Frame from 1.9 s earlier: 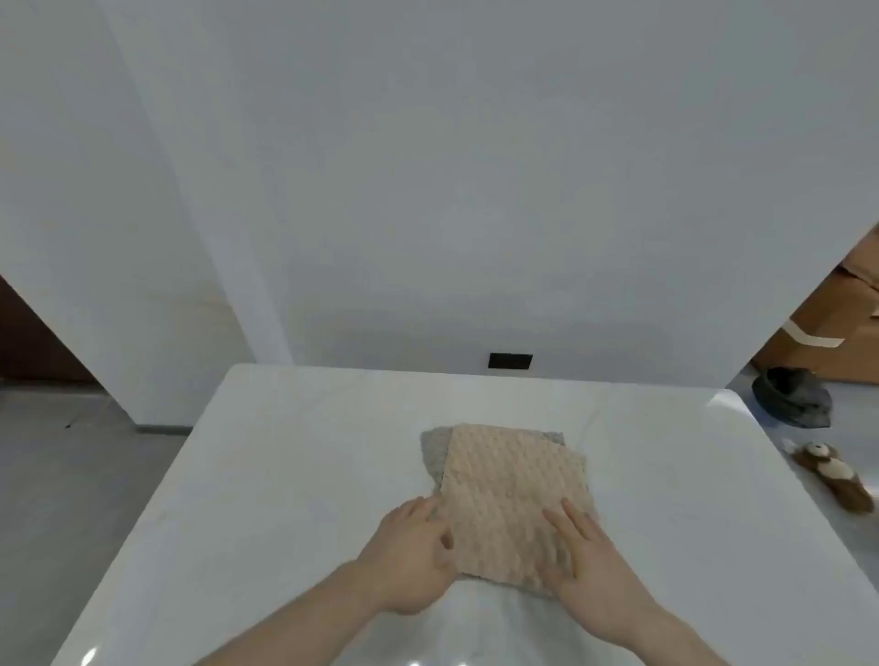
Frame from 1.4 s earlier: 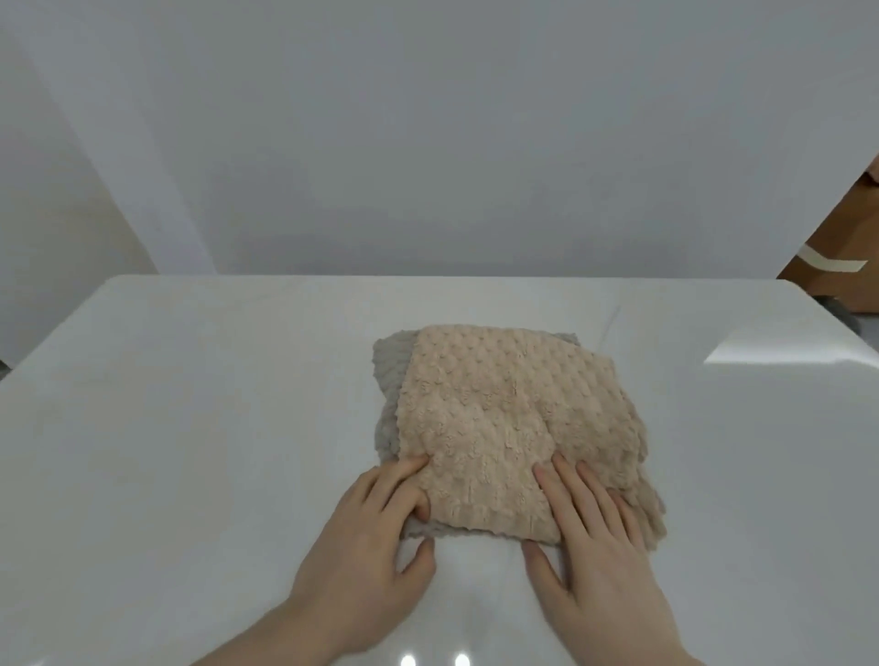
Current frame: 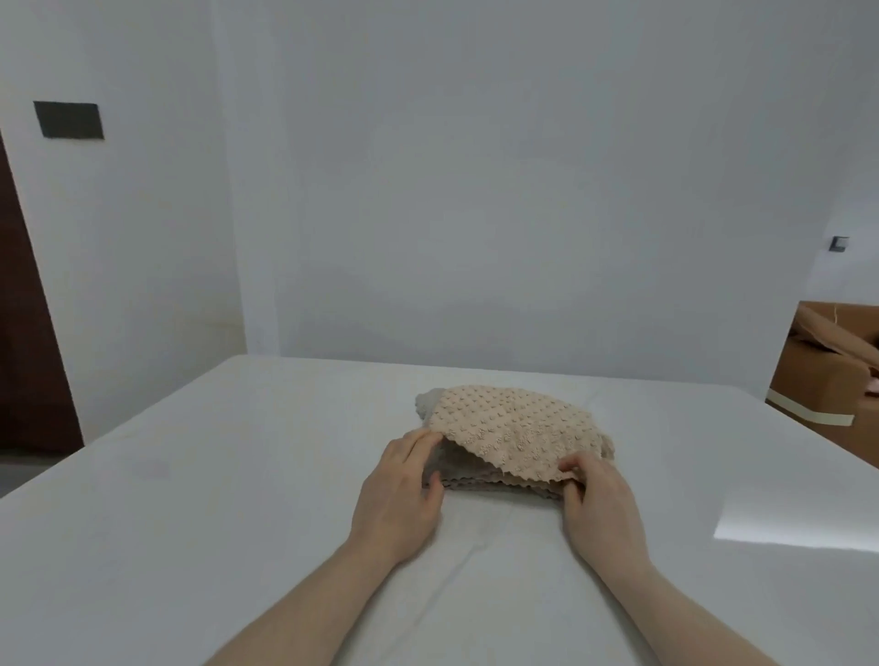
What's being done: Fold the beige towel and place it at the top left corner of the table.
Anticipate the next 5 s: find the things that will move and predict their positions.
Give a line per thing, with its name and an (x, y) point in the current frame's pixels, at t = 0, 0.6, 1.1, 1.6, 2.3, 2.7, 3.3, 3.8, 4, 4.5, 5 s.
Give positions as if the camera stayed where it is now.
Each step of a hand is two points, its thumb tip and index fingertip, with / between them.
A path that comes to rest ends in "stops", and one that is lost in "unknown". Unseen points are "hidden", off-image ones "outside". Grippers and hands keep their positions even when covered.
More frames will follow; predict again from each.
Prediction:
beige textured towel: (512, 430) (500, 441) (450, 447) (448, 566) (447, 556) (448, 553) (430, 607) (432, 631) (433, 633) (458, 598) (465, 555)
left hand: (433, 475)/(441, 436) (401, 480)/(409, 475) (300, 348)/(308, 379) (279, 381)/(267, 415) (333, 432)/(345, 448) (344, 445)/(351, 451) (307, 570)/(296, 577) outside outside (458, 629)/(457, 555) (465, 566)/(454, 510)
right hand: (575, 487)/(560, 472) (593, 490)/(577, 479) (595, 387)/(573, 387) (566, 387)/(555, 394) (532, 432)/(530, 442) (534, 441)/(527, 446) (554, 603)/(541, 610) outside outside (478, 606)/(483, 538) (477, 559)/(490, 503)

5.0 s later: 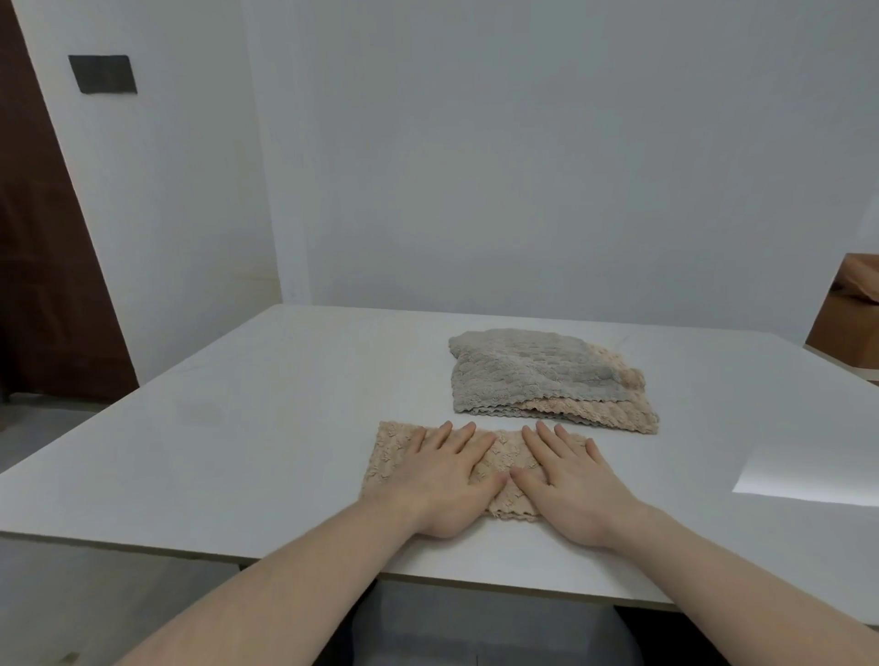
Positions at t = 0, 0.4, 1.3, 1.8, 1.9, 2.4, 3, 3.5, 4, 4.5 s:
beige textured towel: (503, 464) (474, 472) (474, 472) (475, 474) (476, 474) (454, 469) (429, 462) (418, 465) stops
left hand: (504, 469)/(492, 426) (431, 460)/(418, 419) (405, 460)/(395, 418) (390, 458)/(383, 417) (391, 460)/(384, 419) (387, 452)/(397, 429) (399, 452)/(391, 470) (382, 456)/(363, 473) (414, 474)/(417, 426) (404, 471)/(402, 422)
right hand: (515, 465)/(525, 422) (519, 466)/(533, 423) (542, 456)/(561, 422) (574, 455)/(589, 462) (571, 446)/(587, 452) (481, 391)/(489, 389) (472, 426)/(456, 415) (456, 454)/(456, 418) (454, 453)/(454, 414) (444, 467)/(446, 425)

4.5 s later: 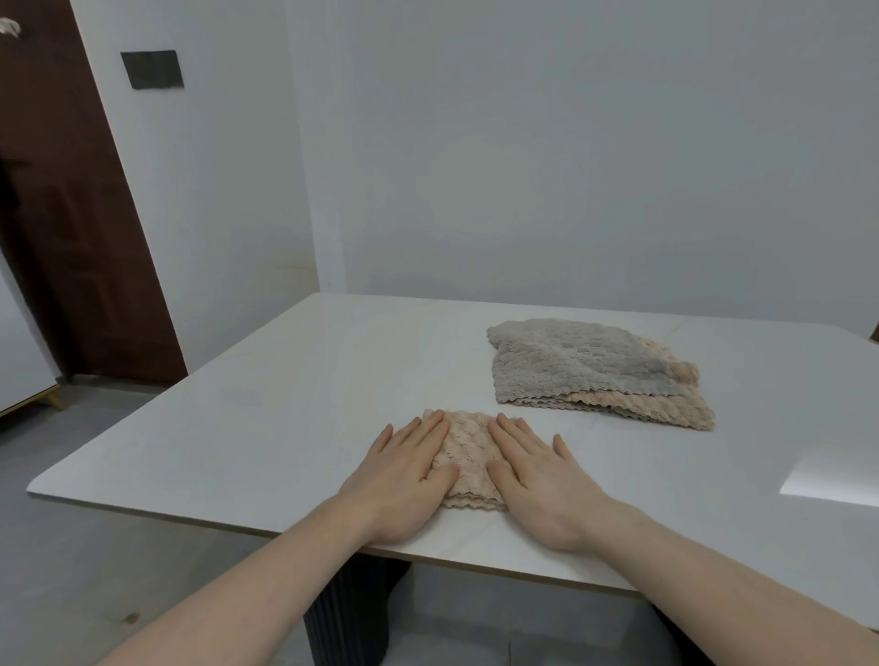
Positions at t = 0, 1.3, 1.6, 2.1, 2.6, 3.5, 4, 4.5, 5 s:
beige textured towel: (467, 457) (467, 457) (471, 450) (469, 445) (483, 398) (290, 273) (264, 262) (242, 263) (212, 259)
left hand: (452, 459)/(448, 412) (426, 440)/(415, 407) (435, 433)/(421, 415) (442, 443)/(438, 420) (439, 408)/(437, 397) (242, 273)/(228, 269) (228, 263)/(205, 249) (214, 260)/(192, 250) (196, 251)/(190, 244)
right hand: (492, 457)/(492, 416) (508, 449)/(529, 419) (506, 449)/(529, 416) (495, 463)/(506, 423) (530, 388)/(517, 362) (327, 266)/(347, 253) (296, 254)/(321, 245) (264, 251)/(294, 247) (212, 235)/(253, 238)

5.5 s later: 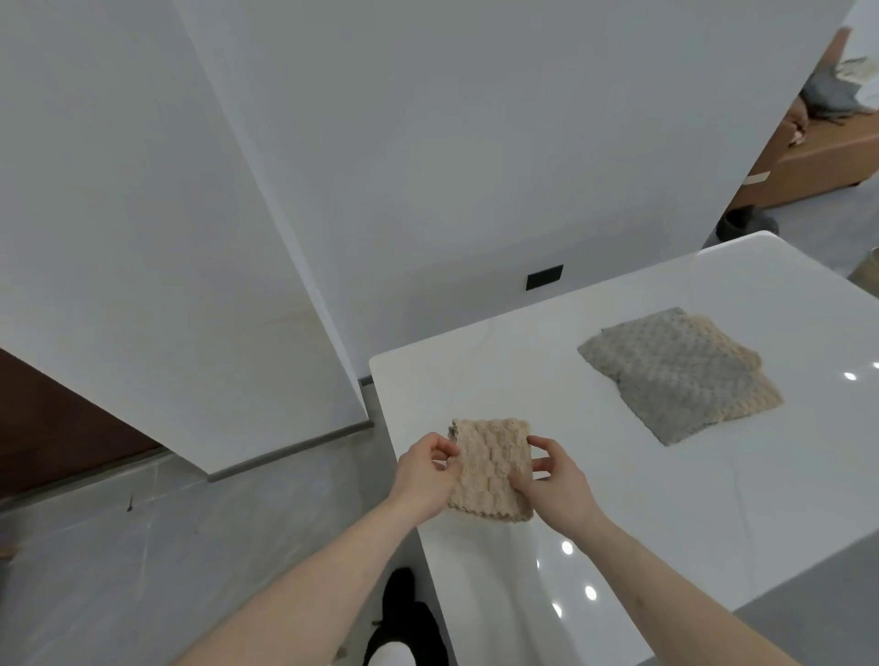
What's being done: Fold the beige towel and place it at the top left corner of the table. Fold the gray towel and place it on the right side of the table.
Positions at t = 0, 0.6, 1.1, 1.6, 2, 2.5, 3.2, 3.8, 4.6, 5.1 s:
beige textured towel: (489, 468) (477, 373) (496, 344) (497, 342) (510, 337) stops
left hand: (457, 458)/(458, 453) (441, 360)/(453, 354) (462, 336)/(481, 323) (464, 365)/(483, 340) (476, 365)/(498, 337) (463, 378)/(483, 351) (430, 478)/(436, 429) (408, 496)/(404, 445) (585, 590)/(544, 523) (607, 580)/(569, 511)
right hand: (513, 468)/(524, 437) (489, 370)/(508, 354) (499, 348)/(520, 328) (494, 373)/(500, 349) (506, 367)/(517, 342) (496, 375)/(507, 343) (493, 480)/(503, 422) (493, 533)/(503, 460) (684, 564)/(651, 486) (725, 563)/(693, 483)

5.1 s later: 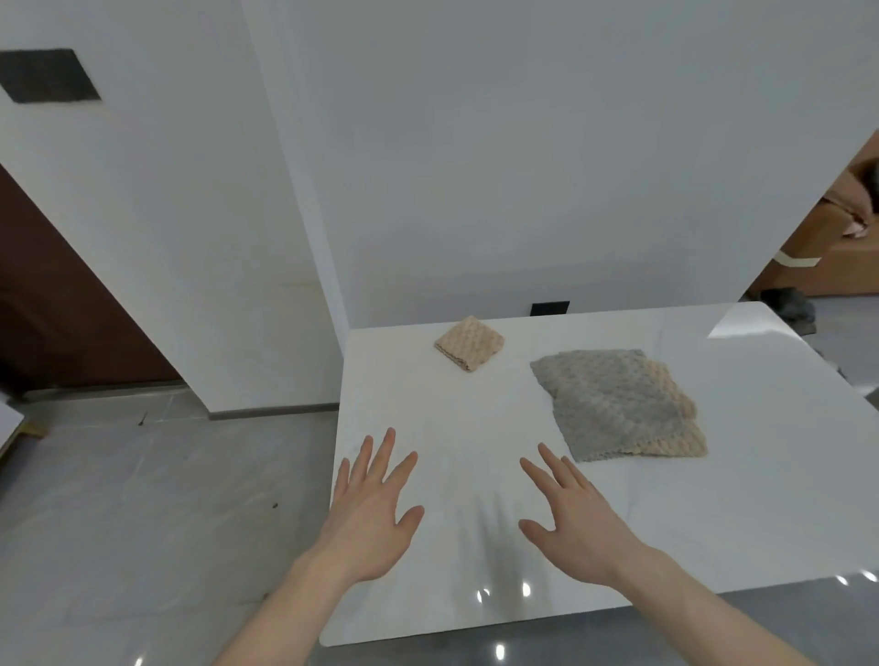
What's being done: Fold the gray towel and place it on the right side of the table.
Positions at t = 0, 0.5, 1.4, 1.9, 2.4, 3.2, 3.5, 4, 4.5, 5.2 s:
gray textured towel: (608, 402) (608, 402) (608, 402) (608, 402) (608, 402) (612, 399) (611, 405) (613, 407) (615, 419) (677, 465)
left hand: (418, 497)/(411, 443) (487, 479)/(476, 430) (624, 466)/(602, 426) (619, 467)/(603, 442) (609, 470)/(604, 456) (608, 481)/(604, 445) (609, 474)/(615, 472) (601, 470)/(605, 466) (602, 477)/(608, 478) (705, 514)/(695, 513)
right hand: (521, 514)/(524, 451) (586, 490)/(578, 433) (712, 476)/(687, 429) (680, 458)/(664, 425) (654, 446)/(646, 428) (672, 445)/(663, 430) (677, 444)/(672, 445) (690, 445)/(692, 445) (683, 454)/(681, 449) (836, 473)/(823, 468)

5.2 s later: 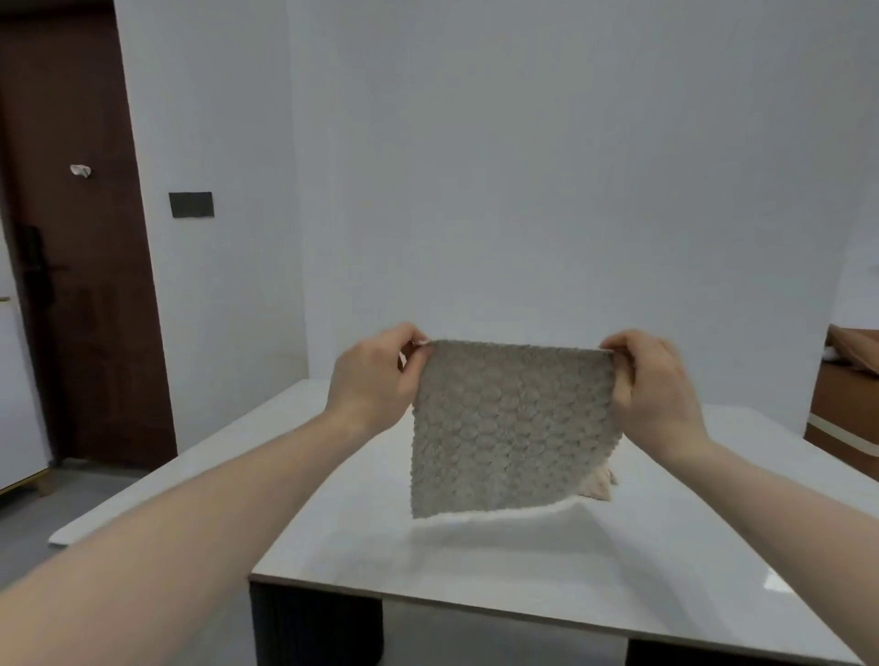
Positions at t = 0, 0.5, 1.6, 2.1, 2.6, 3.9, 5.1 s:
gray textured towel: (511, 426) (526, 511) (512, 522) (510, 536) (512, 542) (521, 521) (503, 525)
left hand: (426, 343)/(423, 350) (430, 382)/(424, 391) (421, 450)/(430, 450) (416, 531)/(422, 538) (420, 553)/(425, 563) (519, 515)/(502, 481) (432, 492)/(413, 474)
right hand: (620, 358)/(603, 353) (596, 387)/(591, 386) (592, 473)/(589, 473) (602, 551)/(607, 553) (609, 592)/(616, 593) (533, 516)/(543, 483) (575, 501)/(597, 486)

